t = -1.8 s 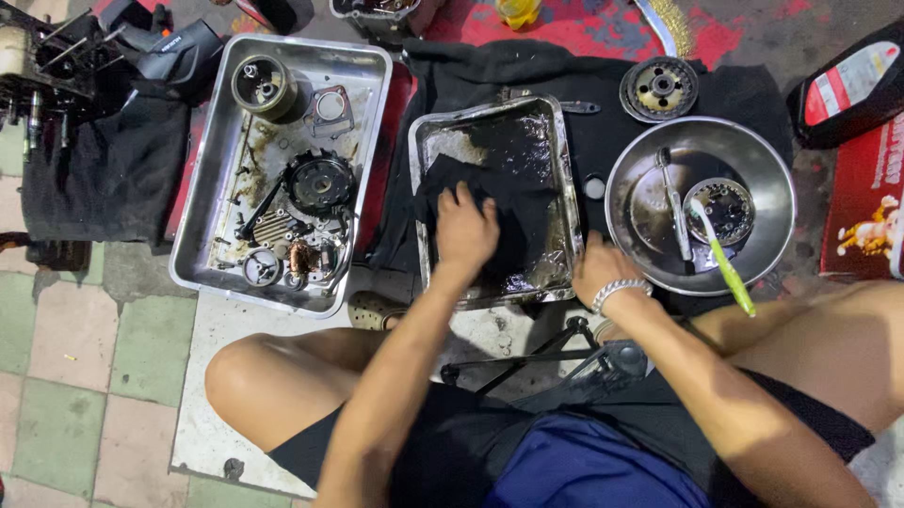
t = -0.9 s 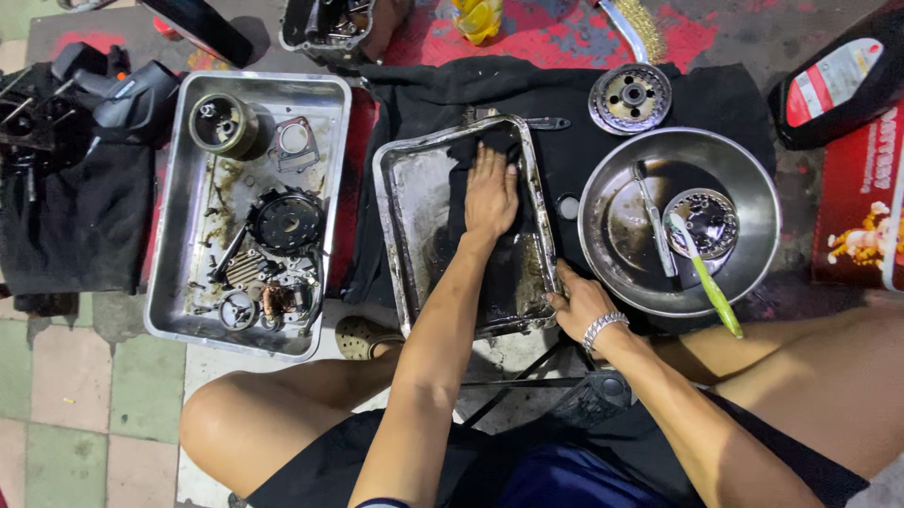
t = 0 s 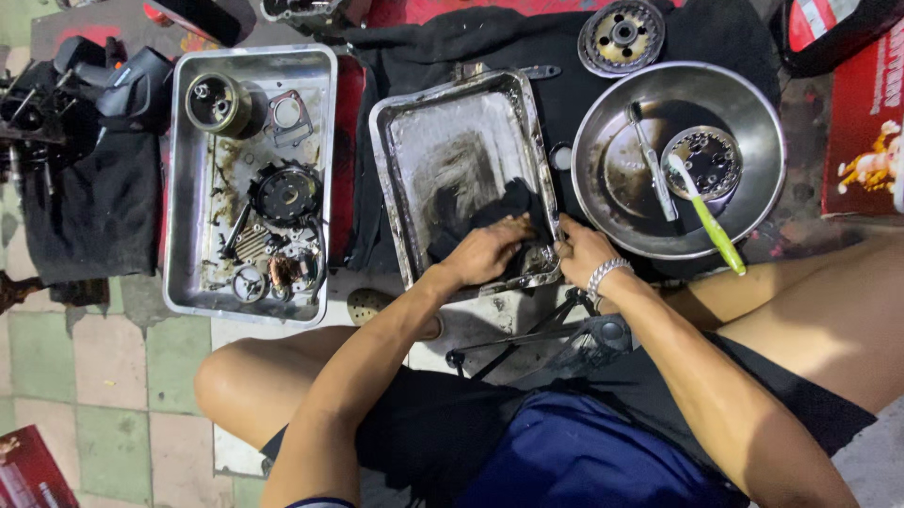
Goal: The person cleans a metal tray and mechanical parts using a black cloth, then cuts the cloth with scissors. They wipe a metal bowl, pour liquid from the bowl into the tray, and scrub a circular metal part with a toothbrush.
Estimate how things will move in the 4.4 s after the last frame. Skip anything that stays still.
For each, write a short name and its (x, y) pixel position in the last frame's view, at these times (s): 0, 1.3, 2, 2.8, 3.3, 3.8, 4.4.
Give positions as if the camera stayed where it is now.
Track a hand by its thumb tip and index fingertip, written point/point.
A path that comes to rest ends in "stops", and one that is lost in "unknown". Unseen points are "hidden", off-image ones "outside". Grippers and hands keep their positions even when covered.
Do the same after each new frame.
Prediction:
oily black wiping rag: (483, 226) (456, 193) (460, 261) (489, 273) (533, 265) (518, 199) (464, 168)
left hand: (514, 250)/(533, 234) (426, 196)/(440, 176) (430, 263)/(450, 247) (472, 277)/(496, 268) (523, 267)/(539, 258) (520, 193)/(506, 184) (434, 158)/(419, 142)
right hand: (557, 242)/(556, 210) (559, 245)/(560, 223) (553, 241)/(556, 219) (556, 240)/(556, 223) stops

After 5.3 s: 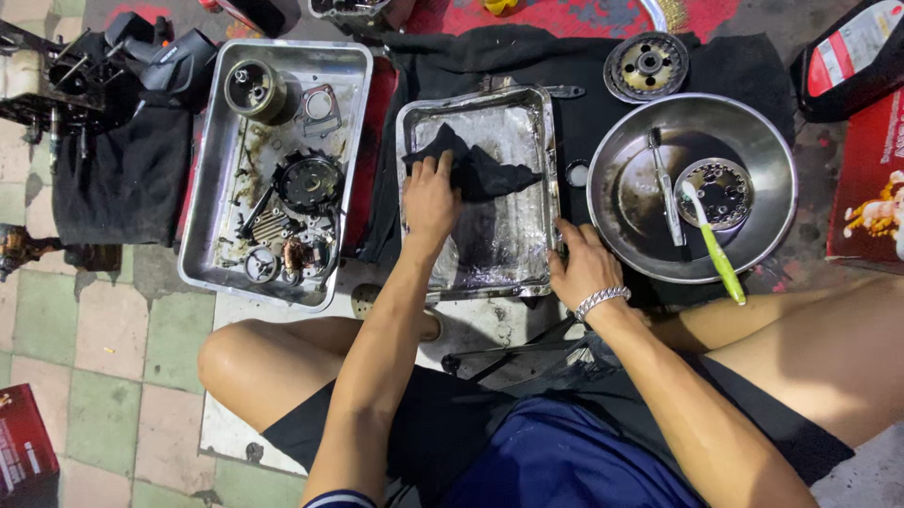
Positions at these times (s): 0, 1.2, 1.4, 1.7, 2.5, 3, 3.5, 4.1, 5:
oily black wiping rag: (470, 169) (481, 172) (469, 177) (466, 177) (512, 127) (513, 132) (484, 140) (445, 107) (545, 204)
left hand: (455, 194)/(450, 156) (466, 189)/(457, 178) (445, 187)/(439, 169) (464, 202)/(454, 175) (522, 146)/(527, 103) (534, 144)/(531, 116) (487, 148)/(476, 133) (456, 115)/(446, 97) (544, 216)/(559, 194)
right hand: (553, 253)/(560, 218) (541, 255)/(543, 225) (548, 248)/(556, 228) (553, 264)/(563, 232) (555, 265)/(565, 230) (559, 268)/(570, 230) (564, 262)/(569, 226) (558, 259)/(564, 223) (557, 263)/(567, 230)

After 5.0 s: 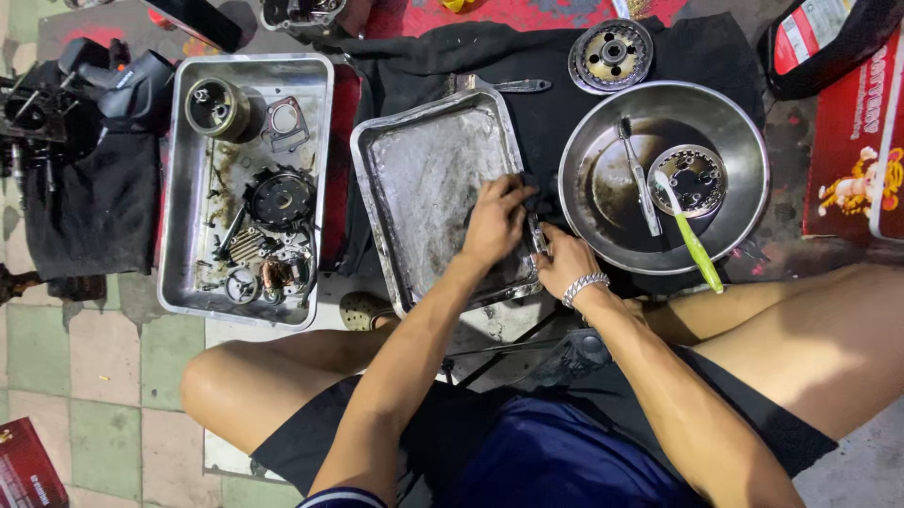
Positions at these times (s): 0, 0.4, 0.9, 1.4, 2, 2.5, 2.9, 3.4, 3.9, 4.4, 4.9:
oily black wiping rag: (520, 200) (522, 269) (506, 293) (511, 285) (419, 271) (439, 251) (487, 235) (461, 237) (433, 126) (492, 179) (494, 280)
left hand: (520, 212)/(533, 189) (523, 271)/(533, 250) (509, 305)/(516, 285) (513, 287)/(518, 274) (418, 332)/(437, 317) (436, 248)/(431, 231) (470, 255)/(488, 230) (447, 256)/(458, 241) (435, 139)/(432, 122) (488, 191)/(497, 172) (504, 306)/(495, 294)
right hand: (538, 257)/(546, 223) (540, 251)/(552, 229) (552, 218)/(535, 231) (552, 204)/(532, 228) (521, 228)/(528, 227) (517, 230)/(527, 230) (518, 230)/(527, 227) (518, 236)/(530, 236) (513, 233)/(519, 190) (516, 236)/(524, 199) (519, 235)/(528, 203)

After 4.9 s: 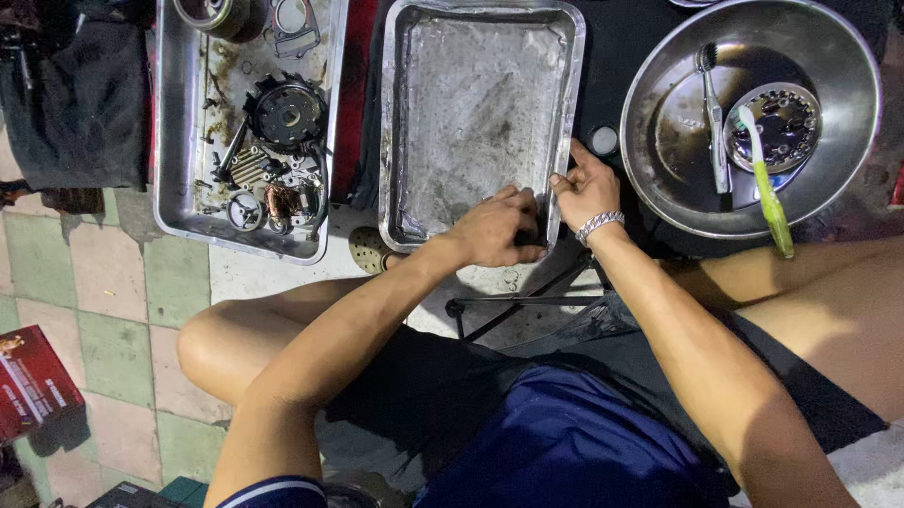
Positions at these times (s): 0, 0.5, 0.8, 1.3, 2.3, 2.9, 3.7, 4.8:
oily black wiping rag: (524, 230) (524, 226) (428, 227) (500, 160) (491, 139) (427, 92) (428, 142) (466, 213)
left hand: (533, 259)/(524, 245) (506, 253)/(526, 245) (421, 269)/(414, 255) (432, 158)/(439, 130) (382, 163)/(380, 149) (392, 163)/(389, 150) (394, 160)/(393, 147) (394, 157)/(395, 158)
right hand: (557, 181)/(571, 144) (557, 176)/(573, 138) (555, 173)/(564, 133) (512, 195)/(521, 134) (498, 131)/(493, 89) (416, 111)/(404, 74) (409, 165)/(407, 127) (487, 249)/(457, 226)

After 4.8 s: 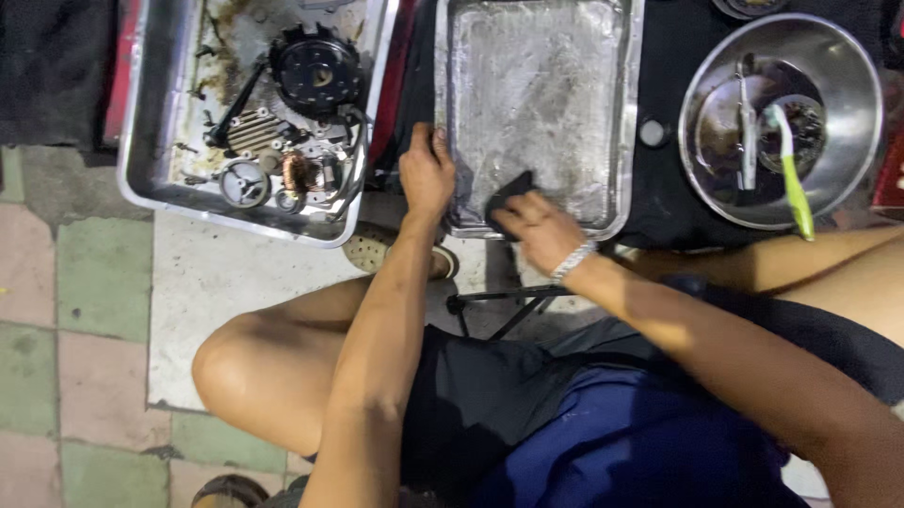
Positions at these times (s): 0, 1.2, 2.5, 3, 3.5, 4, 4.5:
shallow rectangular metal tray: (537, 110) (520, 119) (530, 88) stops
oily black wiping rag: (508, 200) (596, 140) outside outside outside hidden hidden
black cloth piece: hidden hidden (821, 5) outside (581, 134) outside hidden
left hand: (438, 135)/(434, 137) (441, 124)/(434, 122) outside outside (570, 112)/(505, 69) unknown
right hand: (528, 238)/(498, 214) (603, 170)/(586, 141) (807, 33)/(842, 14) outside (665, 187)/(629, 191) (75, 380)/(174, 355) unknown

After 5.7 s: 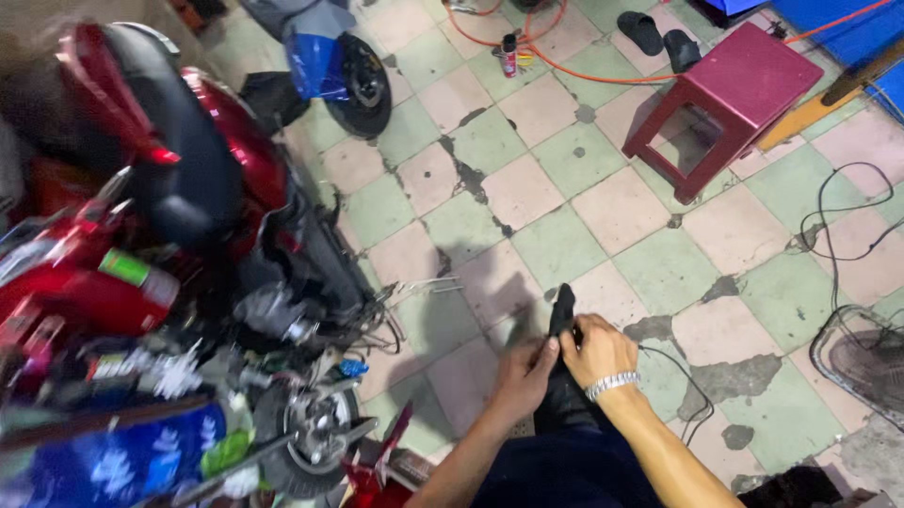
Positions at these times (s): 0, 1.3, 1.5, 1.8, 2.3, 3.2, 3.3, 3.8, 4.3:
black cloth piece: (562, 332) (489, 70) (489, 90) (486, 88) (480, 79) (423, 100) (418, 118) (430, 205) (486, 338)
scissors with yellow and orange handles: (525, 54) (525, 54) (525, 54) (530, 65) (556, 5) (457, 37) (449, 52) (430, 126) (460, 257)
left hand: (558, 345)/(552, 355) (498, 67)/(493, 76) (492, 87)/(482, 103) (489, 86)/(483, 98) (489, 74)/(486, 81) (434, 83)/(432, 97) (429, 97)/(428, 112) (437, 183)/(443, 199) (483, 312)/(494, 338)
right hand: (567, 328)/(576, 327) (531, 24)/(531, 27) (541, 57)/(535, 51) (546, 73)/(543, 65) (571, 14)/(566, 27) (456, 61)/(467, 59) (446, 78)/(462, 73) (435, 154)/(448, 140) (466, 285)/(475, 261)

